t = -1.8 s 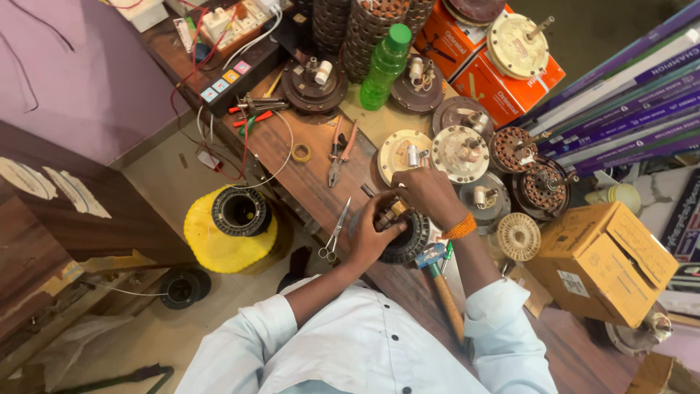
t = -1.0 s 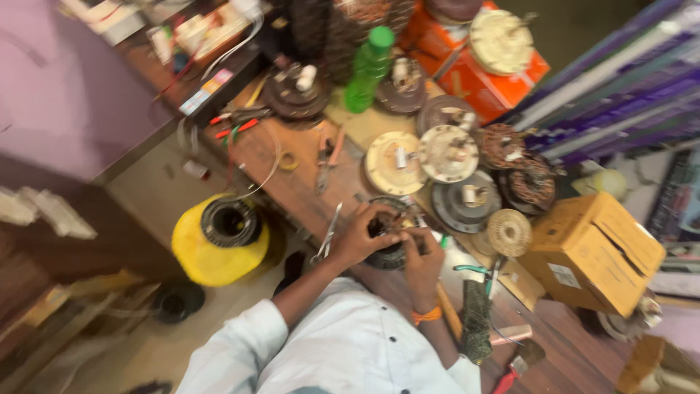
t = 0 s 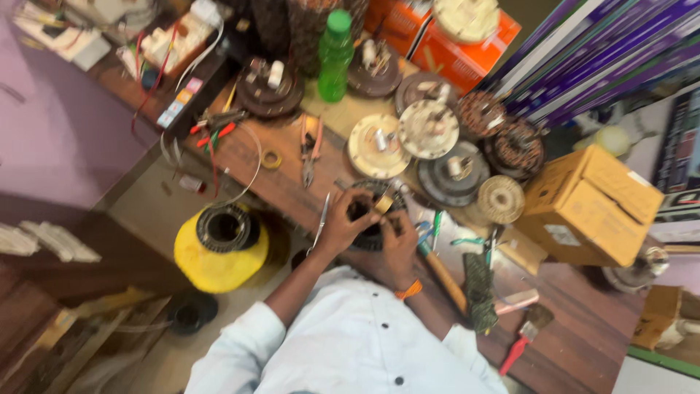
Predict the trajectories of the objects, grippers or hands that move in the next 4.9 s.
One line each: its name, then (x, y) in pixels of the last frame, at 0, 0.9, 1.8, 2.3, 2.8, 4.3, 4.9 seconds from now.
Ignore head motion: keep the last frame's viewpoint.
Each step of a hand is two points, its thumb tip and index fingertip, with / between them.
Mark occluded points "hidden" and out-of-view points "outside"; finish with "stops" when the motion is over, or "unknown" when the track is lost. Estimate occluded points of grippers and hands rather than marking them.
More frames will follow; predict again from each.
wire winding shuttle with copper spool: (383, 205) (370, 198) (369, 202) (370, 202) (375, 201) (378, 201) (381, 200)
left hand: (379, 218)/(367, 195) (382, 215)/(360, 182) (376, 207)/(362, 198) (377, 209)/(362, 195) (382, 210)/(359, 181) (380, 213)/(368, 205) (376, 209)/(368, 193)
right hand: (381, 215)/(383, 217) (381, 227)/(383, 228) (389, 233)/(386, 229) (407, 203)/(405, 196) (372, 181)/(371, 178) (381, 182)/(380, 178) (391, 209)/(393, 204)

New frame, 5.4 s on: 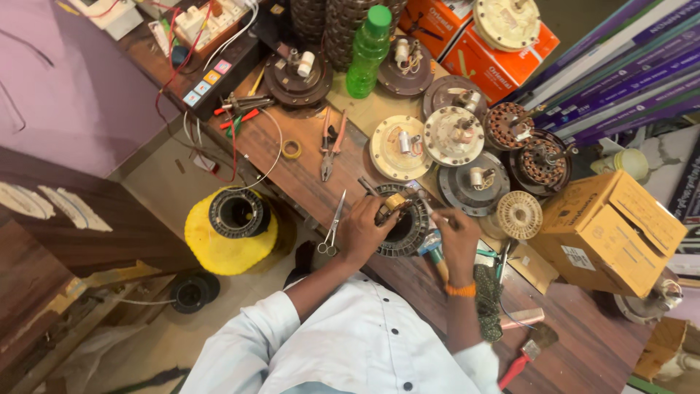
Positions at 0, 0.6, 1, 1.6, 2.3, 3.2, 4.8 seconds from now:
wire winding shuttle with copper spool: (394, 202) (395, 199) (395, 201) (399, 208) (375, 197) (348, 182) hidden
left hand: (395, 214)/(385, 203) (398, 210)/(385, 201) (403, 210)/(378, 173) (392, 223)/(382, 210) (375, 209)/(364, 195) (361, 199)/(349, 182) unknown
right hand: (432, 215)/(435, 213) (405, 182)/(404, 178) (382, 176)/(380, 168) (403, 232)/(403, 233) (403, 230)/(399, 222) (470, 338)/(472, 331) outside

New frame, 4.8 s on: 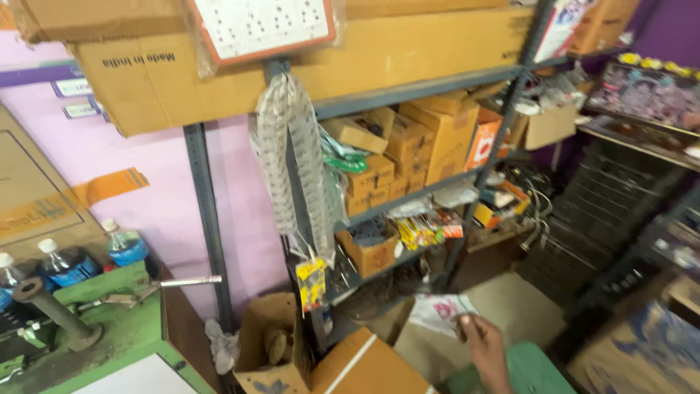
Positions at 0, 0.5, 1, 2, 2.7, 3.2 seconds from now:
brown cardboard box with handwriting and loose flaps: (446, 138) (446, 138) (446, 138) (446, 138) (453, 138) (460, 132)
small dark plastic packet: hidden hidden (388, 127) (457, 208) (568, 194) hidden
right hand: (463, 317)/(456, 326) (378, 117)/(378, 112) (394, 112)/(388, 116) (485, 210)/(462, 205) (567, 190)/(576, 193) (481, 120)/(470, 112)

